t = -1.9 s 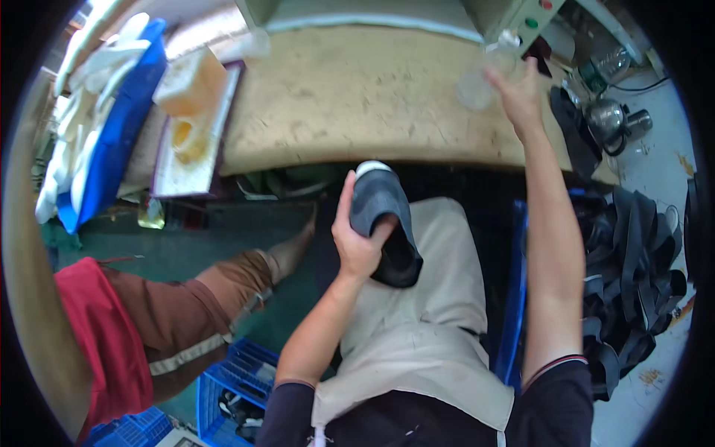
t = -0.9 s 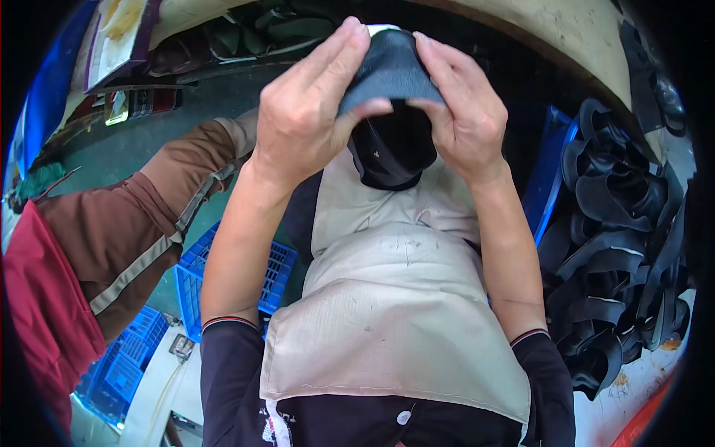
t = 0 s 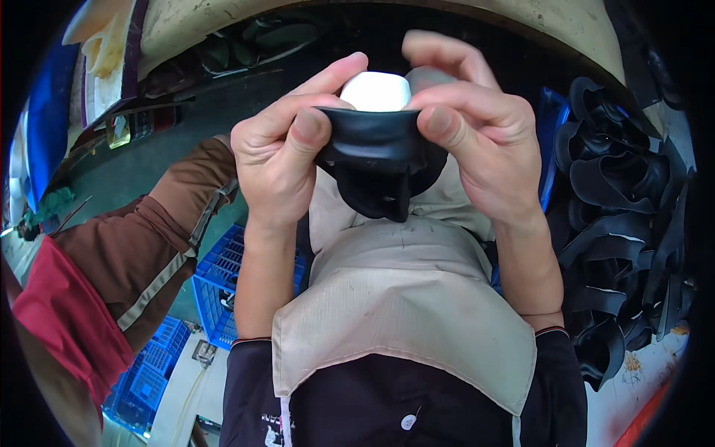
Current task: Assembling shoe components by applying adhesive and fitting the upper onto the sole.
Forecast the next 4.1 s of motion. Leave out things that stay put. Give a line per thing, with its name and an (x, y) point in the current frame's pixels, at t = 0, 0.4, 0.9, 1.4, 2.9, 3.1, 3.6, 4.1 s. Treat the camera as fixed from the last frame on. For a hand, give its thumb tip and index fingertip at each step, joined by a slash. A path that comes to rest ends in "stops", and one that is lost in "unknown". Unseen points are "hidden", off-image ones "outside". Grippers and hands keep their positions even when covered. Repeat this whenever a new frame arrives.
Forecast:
black wedge sandal with white sole: (377, 143) (369, 137) (370, 136) (372, 160) (463, 253) (505, 266) (412, 245) (400, 283)
left hand: (311, 121)/(353, 106) (311, 120)/(343, 102) (302, 126)/(333, 108) (293, 108)/(342, 109) (454, 252)/(426, 188) (497, 184)/(456, 193) (350, 173)/(334, 180) (363, 264)/(377, 227)
right hand: (414, 116)/(397, 117) (412, 103)/(391, 98) (418, 104)/(392, 99) (398, 96)/(389, 115) (451, 139)/(414, 132) (512, 288)/(509, 132) (419, 280)/(387, 186) (368, 270)/(348, 250)

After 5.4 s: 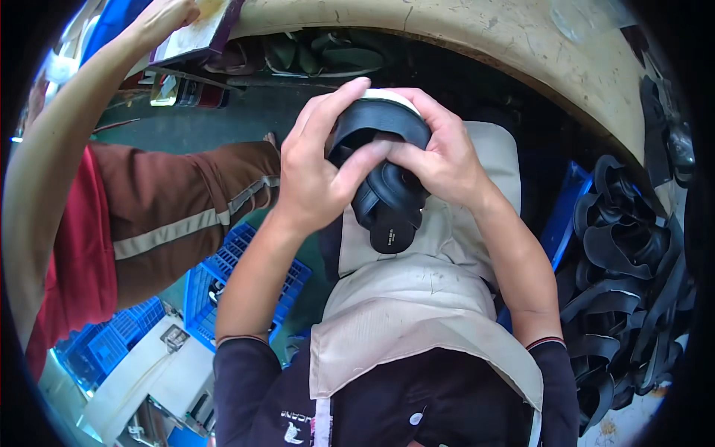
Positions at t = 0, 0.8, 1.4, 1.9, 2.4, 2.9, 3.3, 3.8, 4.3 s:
black wedge sandal with white sole: (385, 170) (401, 214) (378, 185) (388, 189) (396, 200) (385, 205) (376, 200) (354, 190) (358, 193)
left hand: (372, 150)/(361, 89) (375, 149)/(377, 154) (333, 101)/(357, 107) (352, 117)/(380, 128) (334, 135)/(377, 139) (315, 152)/(364, 150) (301, 158)/(349, 153) (289, 136)/(333, 138) (295, 144)/(333, 154)
right hand: (386, 152)/(376, 100) (424, 158)/(422, 150) (390, 102)/(388, 114) (382, 106)/(406, 138) (397, 129)/(413, 164) (393, 146)/(408, 183) (384, 144)/(400, 178) (382, 138)/(392, 173) (393, 174)/(407, 203)

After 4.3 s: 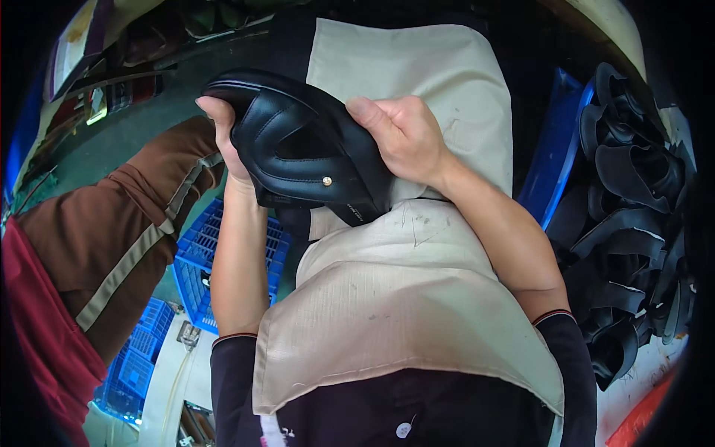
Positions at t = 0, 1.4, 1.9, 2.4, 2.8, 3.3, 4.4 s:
black wedge sandal with white sole: (302, 145) (155, 71) (456, 78) (398, 79) (389, 82) (372, 87) (389, 105)

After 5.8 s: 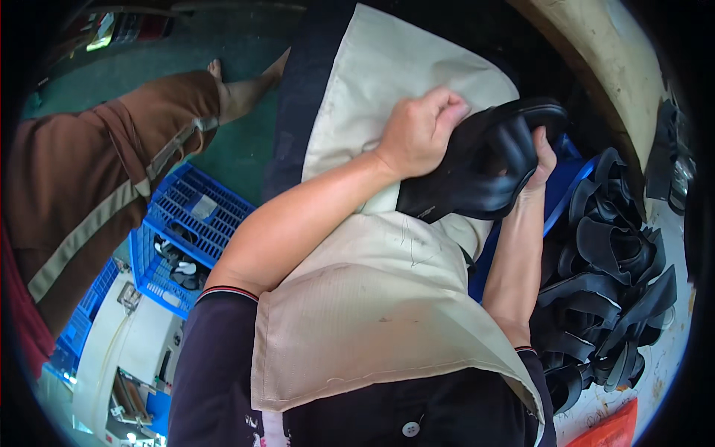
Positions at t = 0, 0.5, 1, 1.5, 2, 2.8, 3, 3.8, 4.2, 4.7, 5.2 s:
black wedge sandal with white sole: (483, 162) (566, 213) (385, 196) (301, 195) (296, 213) (639, 263) (592, 91) (541, 126) (479, 166) (474, 133) (480, 131)
left hand: (453, 111)/(457, 114) (579, 60)/(559, 75) (271, 26)/(393, 47) (125, 116)/(230, 72) (166, 133)/(247, 101) (658, 224)/(617, 238) unknown
right hand: (548, 130)/(516, 114) (593, 178)/(569, 155) (461, 209)/(406, 185) (358, 188)/(351, 120) (343, 217)/(332, 122) (655, 221)/(670, 169) (650, 121)/(623, 57) (577, 101)/(583, 77) (512, 144)/(516, 140) (510, 113)/(506, 115) (549, 94)/(536, 90)

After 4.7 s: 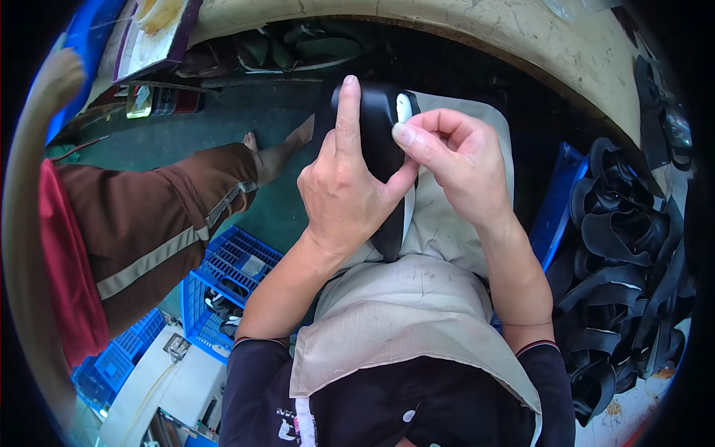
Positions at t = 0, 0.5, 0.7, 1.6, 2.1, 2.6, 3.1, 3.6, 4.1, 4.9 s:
black wedge sandal with white sole: (383, 162) (395, 159) (392, 155) (395, 141) (393, 146) (380, 146) (360, 148) (297, 160) (382, 137) (394, 129)
left hand: (401, 156)/(342, 78) (409, 156)/(359, 66) (401, 169)/(353, 65) (388, 165)/(359, 58) (362, 106)/(369, 59) (352, 117)/(363, 70) (336, 120)/(324, 73) (225, 137)/(255, 101) (345, 158)/(354, 92) (384, 183)/(339, 127)
right hand: (403, 141)/(403, 143) (431, 114)/(425, 116) (447, 90)/(424, 89) (420, 99)/(395, 63) (390, 103)/(368, 69) (386, 110)/(367, 68) (380, 160)/(379, 123) (344, 161)/(359, 130) (399, 101)/(407, 131) (407, 137)/(422, 79)

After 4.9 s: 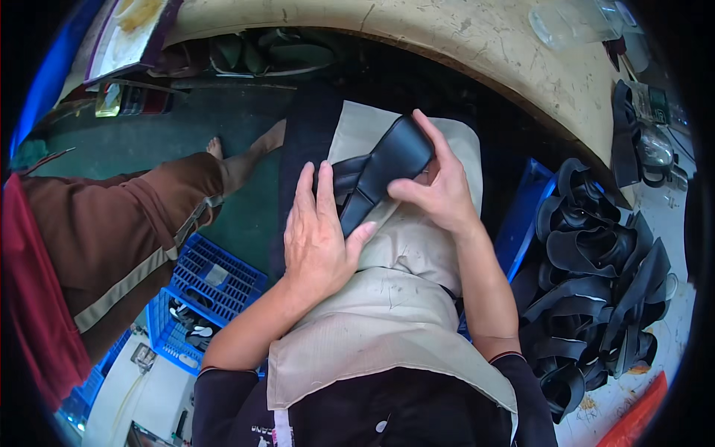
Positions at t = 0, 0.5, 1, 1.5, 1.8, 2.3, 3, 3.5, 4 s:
black wedge sandal with white sole: (380, 173) (377, 173) (236, 239) hidden hidden hidden hidden hidden hidden
black sandal upper with pale insole: (626, 136) (626, 136) (626, 136) (626, 136) (653, 200) hidden (169, 202) (165, 243) (125, 269)
left hand: (365, 225)/(324, 169) (365, 223)/(337, 171) (237, 290)/(203, 256) (276, 293)/(262, 267) (297, 416)/(291, 390) unknown
right hand: (392, 183)/(411, 120) (384, 167)/(406, 119) (332, 124)/(331, 106) (512, 96)/(523, 75) unknown

